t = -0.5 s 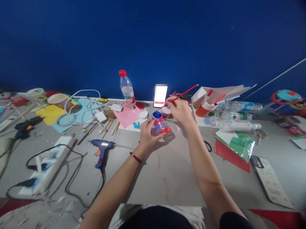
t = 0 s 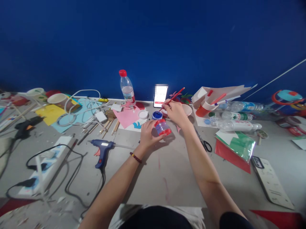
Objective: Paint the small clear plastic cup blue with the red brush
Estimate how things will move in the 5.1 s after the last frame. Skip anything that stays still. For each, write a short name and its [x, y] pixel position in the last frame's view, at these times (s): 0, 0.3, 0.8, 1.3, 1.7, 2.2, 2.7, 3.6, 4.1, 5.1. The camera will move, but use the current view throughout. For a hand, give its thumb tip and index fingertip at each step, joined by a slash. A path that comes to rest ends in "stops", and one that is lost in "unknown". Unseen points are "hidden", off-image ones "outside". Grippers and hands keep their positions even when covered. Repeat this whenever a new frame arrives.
long red paintbrush: [172, 99] [174, 98] [170, 101] [174, 98] [170, 102] [172, 99] [169, 102] [170, 102] [174, 97] [222, 100]
right hand: [164, 104]/[161, 108] [166, 104]/[163, 108] [165, 105]/[160, 110] [166, 104]/[162, 109] [163, 106]/[158, 110] [166, 105]/[163, 112] [162, 105]/[158, 109] [163, 105]/[159, 110] [166, 104]/[164, 109] [209, 98]/[206, 103]

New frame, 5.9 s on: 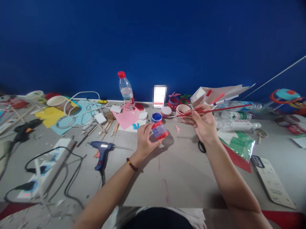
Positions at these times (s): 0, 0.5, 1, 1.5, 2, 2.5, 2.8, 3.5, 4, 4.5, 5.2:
long red paintbrush: [210, 111] [208, 111] [202, 113] [209, 110] [202, 116] [206, 114] [199, 116] [199, 125] [199, 130] [201, 124] [202, 124]
right hand: [193, 111]/[199, 109] [187, 115]/[190, 116] [179, 121]/[181, 121] [183, 117]/[185, 118] [176, 123]/[177, 125] [179, 122]/[180, 123] [175, 124]/[175, 126] [174, 127]/[172, 130] [170, 132]/[168, 135] [172, 130]/[171, 132] [175, 128]/[173, 129]

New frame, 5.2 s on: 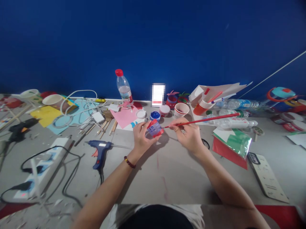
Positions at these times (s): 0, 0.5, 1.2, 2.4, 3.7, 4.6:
long red paintbrush: [199, 121] [199, 122] [208, 114] [200, 117] [208, 114] [211, 110]
right hand: [172, 125]/[170, 127] [168, 129]/[167, 132] [177, 119]/[177, 121] [174, 122]/[173, 125] [179, 118]/[178, 122] [182, 114]/[182, 118]

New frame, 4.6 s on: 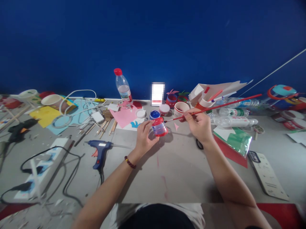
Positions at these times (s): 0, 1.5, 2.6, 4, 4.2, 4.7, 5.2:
long red paintbrush: [213, 108] [208, 108] [208, 109] [212, 108] [206, 110] [211, 108] [208, 111]

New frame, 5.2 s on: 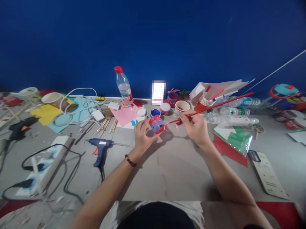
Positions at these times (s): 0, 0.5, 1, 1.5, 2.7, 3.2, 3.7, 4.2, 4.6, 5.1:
long red paintbrush: [208, 109] [212, 107] [211, 107] [202, 111] [203, 112] [209, 111] [209, 111] [207, 111] [205, 112] [201, 112]
right hand: [180, 115]/[180, 119] [184, 111]/[184, 116] [183, 112]/[184, 116] [176, 118]/[176, 122] [177, 118]/[177, 122] [178, 118]/[177, 121] [179, 117]/[178, 121] [179, 117]/[178, 120] [177, 118]/[176, 121] [175, 118]/[174, 121]

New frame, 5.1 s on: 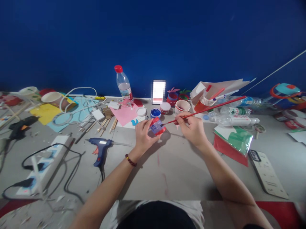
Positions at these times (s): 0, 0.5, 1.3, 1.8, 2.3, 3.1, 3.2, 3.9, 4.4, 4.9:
long red paintbrush: [203, 111] [201, 111] [210, 110] [207, 109] [202, 109] [212, 107] [215, 106] [217, 105] [207, 106] [224, 112]
right hand: [176, 117]/[175, 121] [175, 118]/[175, 121] [179, 115]/[179, 119] [179, 115]/[179, 118] [178, 114]/[178, 118] [183, 111]/[183, 116] [185, 110]/[184, 115] [188, 109]/[186, 112] [185, 110]/[185, 114] [192, 108]/[187, 110]

